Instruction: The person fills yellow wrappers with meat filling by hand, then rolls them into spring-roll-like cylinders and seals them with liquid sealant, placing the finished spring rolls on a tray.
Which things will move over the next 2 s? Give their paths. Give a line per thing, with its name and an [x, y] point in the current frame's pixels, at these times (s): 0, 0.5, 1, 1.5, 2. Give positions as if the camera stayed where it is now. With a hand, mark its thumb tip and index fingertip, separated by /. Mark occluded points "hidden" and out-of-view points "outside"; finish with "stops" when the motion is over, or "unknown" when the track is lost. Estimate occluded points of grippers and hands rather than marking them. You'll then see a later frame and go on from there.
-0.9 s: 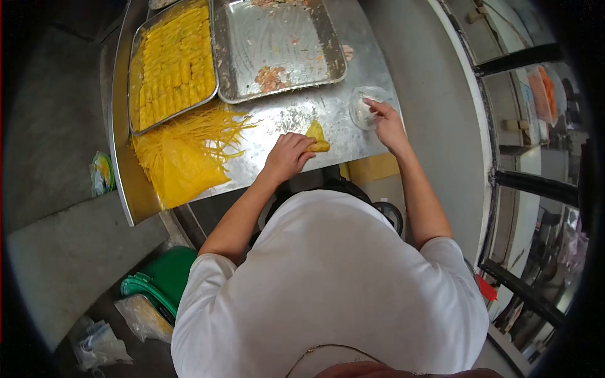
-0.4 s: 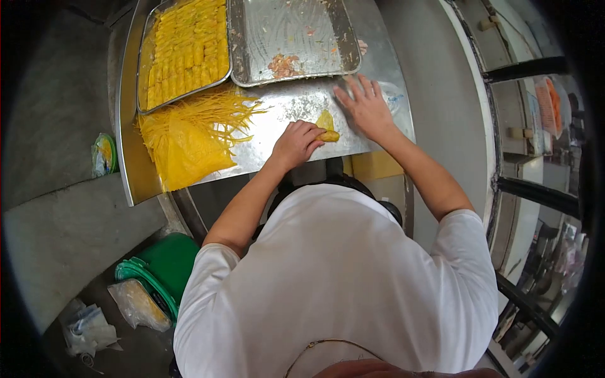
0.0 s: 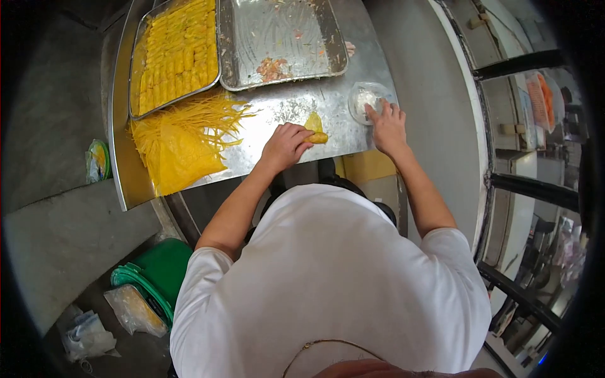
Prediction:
yellow spring roll: [314, 136] [314, 136] [314, 136] [311, 125] [314, 113]
left hand: [310, 145]/[310, 133] [310, 145]/[310, 133] [311, 145]/[310, 133] [309, 129]/[307, 122] [310, 116]/[310, 107]
right hand: [385, 124]/[371, 103] [381, 122]/[369, 102] [341, 122]/[327, 107] [318, 132]/[318, 124] [320, 120]/[319, 103]

